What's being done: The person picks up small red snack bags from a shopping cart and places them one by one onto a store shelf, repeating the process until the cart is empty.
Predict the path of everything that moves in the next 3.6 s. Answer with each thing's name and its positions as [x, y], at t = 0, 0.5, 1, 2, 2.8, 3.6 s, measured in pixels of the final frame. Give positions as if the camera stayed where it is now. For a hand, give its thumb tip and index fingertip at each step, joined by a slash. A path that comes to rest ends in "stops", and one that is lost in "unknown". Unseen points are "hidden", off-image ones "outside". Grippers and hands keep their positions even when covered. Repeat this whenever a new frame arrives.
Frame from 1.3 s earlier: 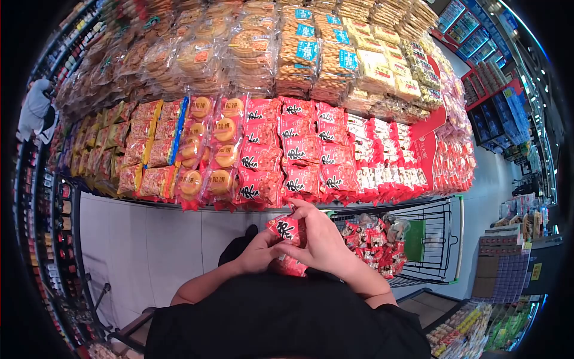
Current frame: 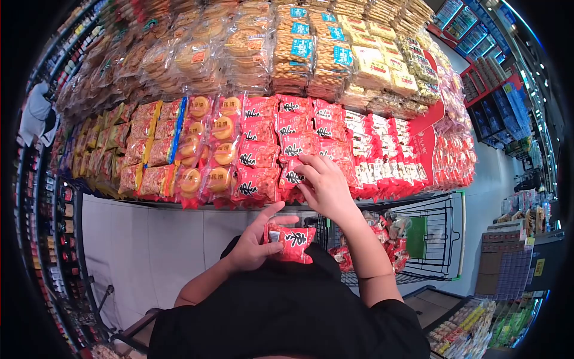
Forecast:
small red snack bag: [291, 243] [292, 238] [296, 216] [307, 237] [315, 177] [322, 114]
left hand: [283, 246]/[283, 203] [282, 243]/[281, 200] [287, 226]/[277, 179] [302, 231]/[297, 219] [278, 215]/[281, 208] [284, 247]/[291, 239]
right hand: [304, 188]/[301, 171] [317, 188]/[314, 168] [304, 240]/[323, 196] [304, 248]/[299, 227] [334, 192]/[339, 177] [328, 123]/[328, 117]

